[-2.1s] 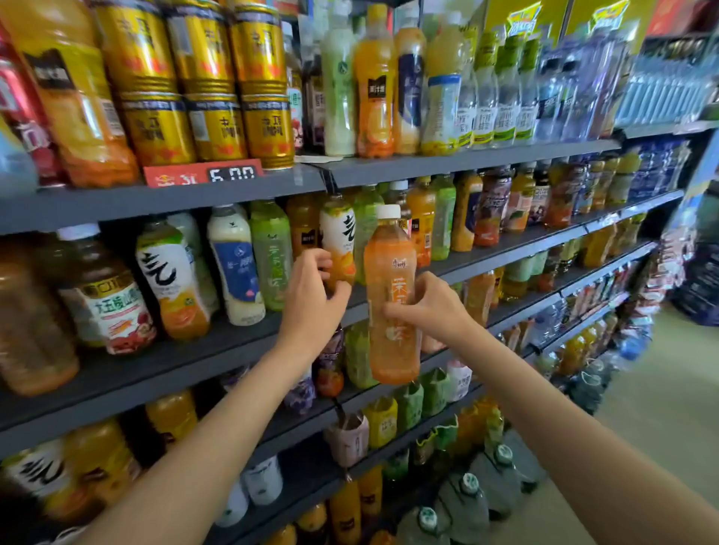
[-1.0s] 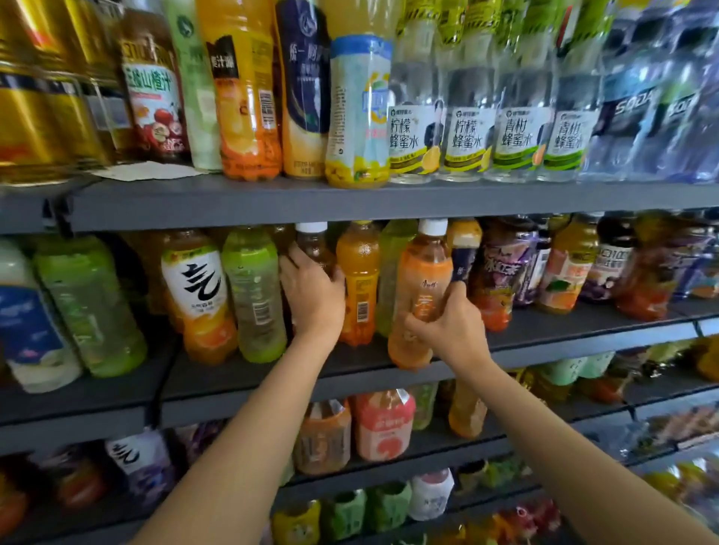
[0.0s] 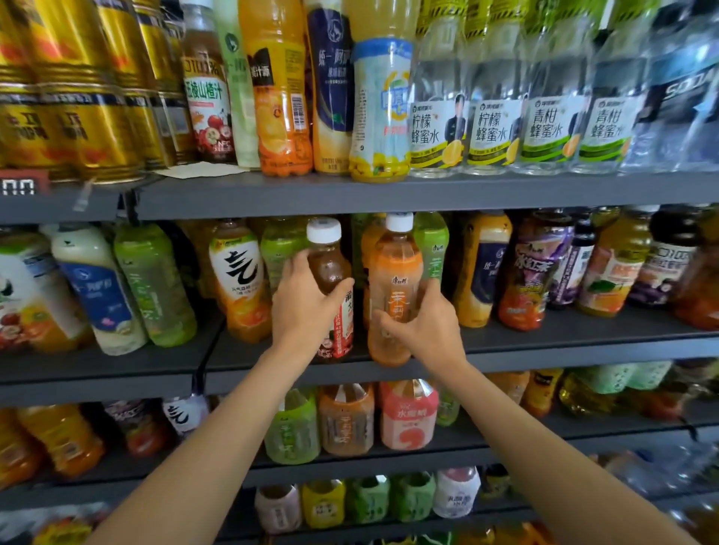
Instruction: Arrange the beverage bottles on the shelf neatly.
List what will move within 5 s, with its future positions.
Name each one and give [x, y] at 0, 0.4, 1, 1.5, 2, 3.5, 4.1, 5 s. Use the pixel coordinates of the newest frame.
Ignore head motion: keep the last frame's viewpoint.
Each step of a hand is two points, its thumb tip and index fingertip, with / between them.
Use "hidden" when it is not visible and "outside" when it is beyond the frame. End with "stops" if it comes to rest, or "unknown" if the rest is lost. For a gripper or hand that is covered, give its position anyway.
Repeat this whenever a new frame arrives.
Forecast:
peach-colored tea bottle with white cap: [394, 290] [495, 288] [578, 282] [580, 281] [551, 282] [300, 294] [200, 293] [345, 288]
hawthorn juice bottle with white cap: [330, 290] [341, 276] [335, 274] stops
green tea bottle: [431, 249] [431, 249] [440, 270] [421, 283] [419, 282] [396, 278] stops
orange sparkling drink bottle with white label: [240, 279] [240, 279] [240, 279] [240, 279] [240, 279] [239, 278] [200, 282] [167, 287]
left hand: [349, 273]/[310, 245] [360, 261]/[320, 237] [451, 245]/[409, 205] [438, 279]/[389, 253] [432, 277]/[382, 250] [255, 294]/[221, 280] [224, 301]/[197, 285] [355, 296]/[314, 272]
right hand: [372, 311]/[410, 291] [459, 303]/[501, 296] [500, 300]/[535, 283] [495, 297]/[530, 279] [484, 297]/[518, 281] [313, 319]/[346, 291] [246, 305]/[291, 286] [361, 309]/[406, 300]

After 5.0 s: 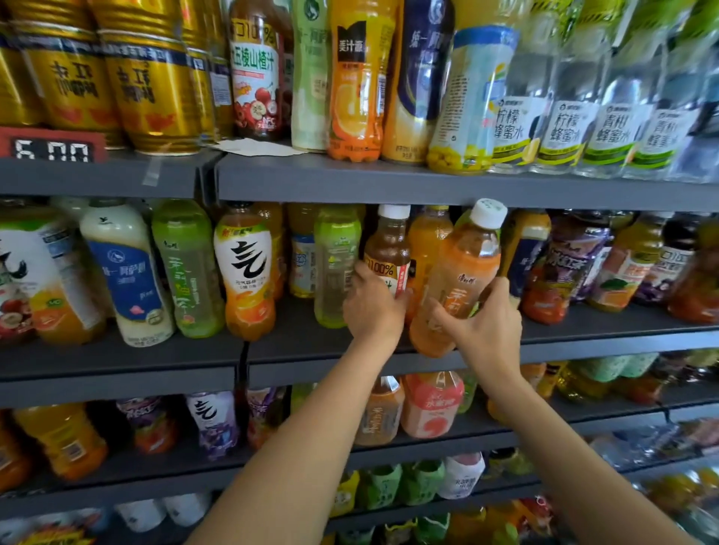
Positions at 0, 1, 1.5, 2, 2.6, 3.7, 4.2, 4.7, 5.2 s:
peach-colored tea bottle with white cap: [458, 281] [383, 257] [377, 260] [377, 260] [377, 260] [377, 260] [377, 260] [377, 260] hidden
hawthorn juice bottle with white cap: [386, 270] [327, 286] [327, 284] [351, 105] [251, 16] [246, 43] [246, 43] [246, 43] hidden
orange juice bottle with yellow cap: [427, 253] [427, 253] [427, 253] [427, 253] [427, 253] [427, 253] [422, 267] [189, 330] outside
left hand: [405, 288]/[360, 262] [347, 309]/[309, 277] [350, 319]/[314, 285] [369, 213]/[319, 127] [244, 95]/[219, 71] [369, 269]/[379, 257] [355, 300]/[361, 279] [215, 395]/[238, 340] outside
right hand: [426, 301]/[471, 293] [378, 270]/[408, 254] [325, 284]/[345, 266] [295, 76]/[339, 44] [211, 46]/[254, 41] [435, 178]/[431, 192] [398, 275]/[444, 262] [189, 381]/[180, 310] outside

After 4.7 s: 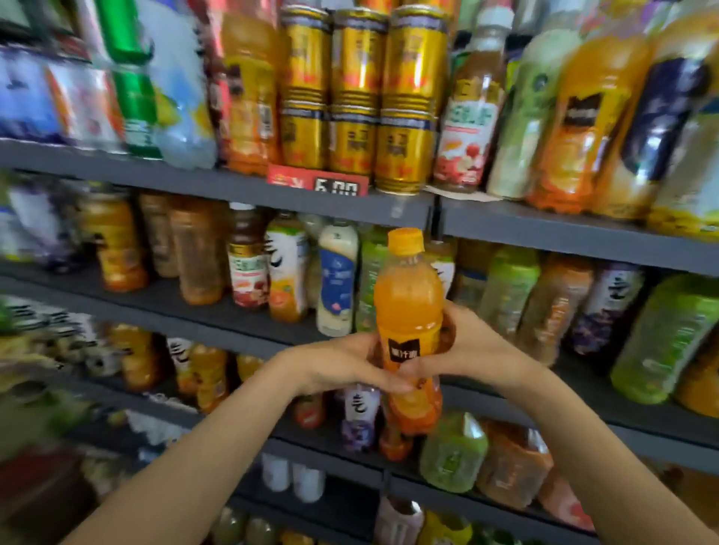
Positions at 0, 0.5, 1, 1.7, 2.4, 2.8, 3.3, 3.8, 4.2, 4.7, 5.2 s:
orange juice bottle with yellow cap: [409, 331] [26, 315] [99, 237] [137, 235] [118, 228] stops
orange juice bottle with yellow cap: hidden hidden [128, 355] [128, 355] [121, 352] [91, 356] [8, 212] [76, 224] [67, 221] stops
purple grape sparkling water bottle: hidden [41, 220] [41, 220] [41, 220] [41, 220] [41, 220] [41, 220] [41, 220] [39, 213] [13, 234] [90, 349]
left hand: [411, 390]/[428, 351] [58, 354]/[40, 307] [49, 274]/[47, 255] [102, 258]/[104, 237] [21, 292]/[21, 277] [17, 300]/[20, 287] [4, 248]/[18, 234] [82, 256]/[84, 232] [24, 233]/[11, 214] [9, 273]/[24, 249] [50, 359]/[77, 334]
right hand: [399, 372]/[396, 314] outside/[40, 315] [92, 251]/[144, 237] [136, 250]/[169, 246] [99, 342]/[152, 328] [60, 363]/[105, 349] outside/[30, 203] [50, 230]/[79, 216] [63, 239]/[71, 235] outside/[5, 232] [61, 364]/[101, 344]

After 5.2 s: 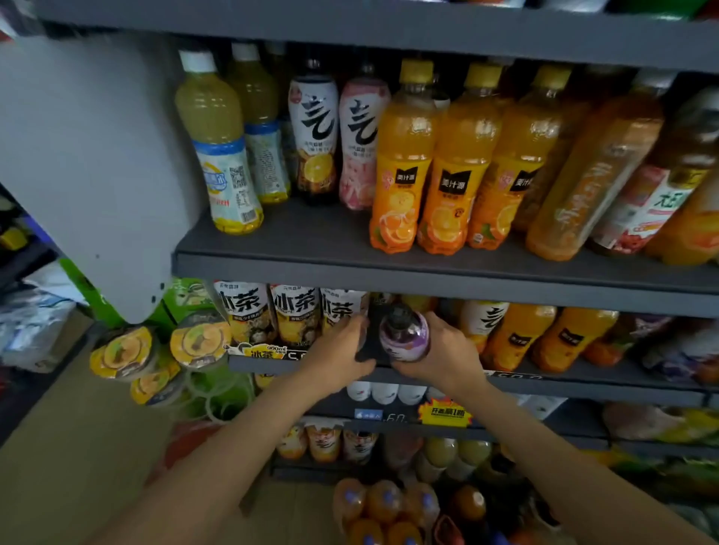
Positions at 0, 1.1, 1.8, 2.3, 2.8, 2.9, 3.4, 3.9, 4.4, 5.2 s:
purple grape sparkling water bottle: [404, 334] [389, 319] [386, 320] [386, 320] [386, 320] [386, 320] [388, 318] [390, 317] [390, 314] [385, 327]
dark soda bottle with white label: [315, 129] [315, 129] [315, 129] [313, 129] [312, 144] [322, 150] [451, 303] [444, 332] [432, 319] [429, 324]
orange juice bottle with yellow cap: [518, 336] [518, 336] [518, 336] [518, 336] [518, 336] [518, 336] [518, 336] [518, 336] [518, 336] [546, 334]
left hand: [377, 358]/[372, 319] [374, 361]/[378, 311] [324, 180]/[326, 168] [339, 130]/[295, 114] [336, 173]/[295, 141] [336, 191]/[293, 147] [458, 345]/[427, 290] [395, 348]/[406, 310] [400, 347]/[409, 303] [468, 365]/[478, 323]
right hand: [390, 360]/[411, 326] [376, 328]/[400, 319] [381, 196]/[376, 189] [380, 170]/[372, 160] [325, 179]/[346, 115] [291, 195]/[330, 114] [426, 322]/[454, 264] [428, 354]/[459, 314] [423, 313]/[451, 308] [523, 333]/[564, 328]

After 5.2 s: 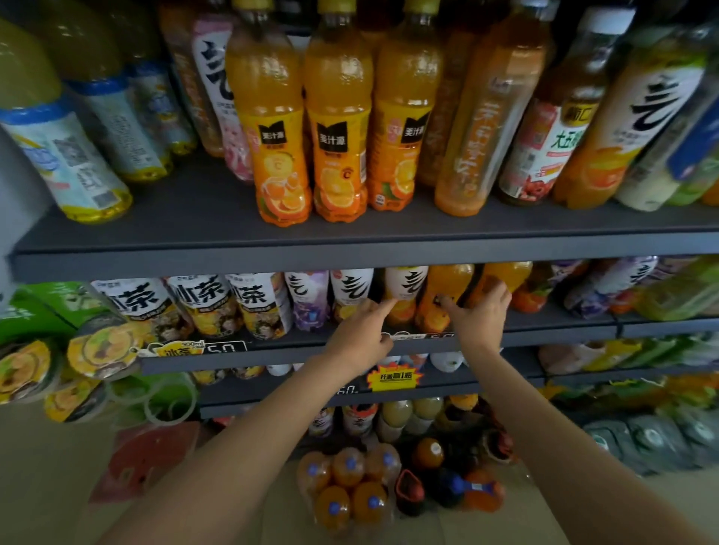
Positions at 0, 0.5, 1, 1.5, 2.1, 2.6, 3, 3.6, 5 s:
orange juice bottle with yellow cap: [443, 297] [478, 312] [250, 95] [77, 125] [84, 120] [98, 121] [102, 120] [108, 133] [108, 133]
pink peach sparkling water bottle: [221, 96] [221, 96] [221, 96] [221, 96] [198, 62] [197, 72] [183, 92] [247, 173] [436, 293]
left hand: [390, 334]/[398, 289] [435, 352]/[433, 299] [364, 246]/[318, 173] [156, 194]/[117, 157] [155, 181]/[111, 147] [158, 183]/[113, 145] [159, 181]/[116, 143] [269, 255]/[254, 199] [421, 322]/[411, 291]
right hand: [443, 293]/[483, 283] [440, 333]/[467, 292] [237, 172]/[306, 66] [135, 130]/[141, 55] [173, 79]/[194, 7] [181, 91]/[222, 26] [152, 119]/[201, 45] [210, 213]/[225, 116] [435, 274]/[457, 255]

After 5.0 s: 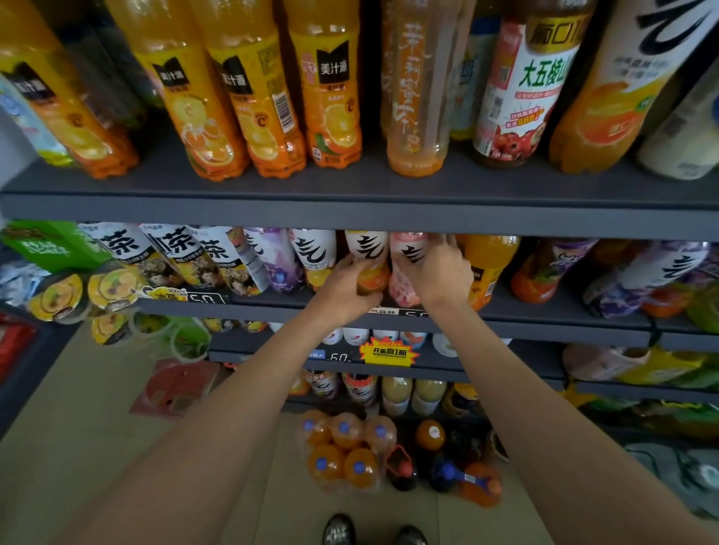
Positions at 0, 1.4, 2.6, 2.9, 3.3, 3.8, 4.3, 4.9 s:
peach-colored tea bottle with white cap: [425, 79] [381, 75] outside outside outside outside hidden hidden
left hand: [379, 297]/[377, 262] [360, 122]/[351, 67] outside outside outside outside [590, 198]/[547, 160] [339, 148]/[311, 109]
right hand: [397, 245]/[431, 226] [347, 133]/[400, 101] outside outside outside outside [693, 144]/[680, 120] outside

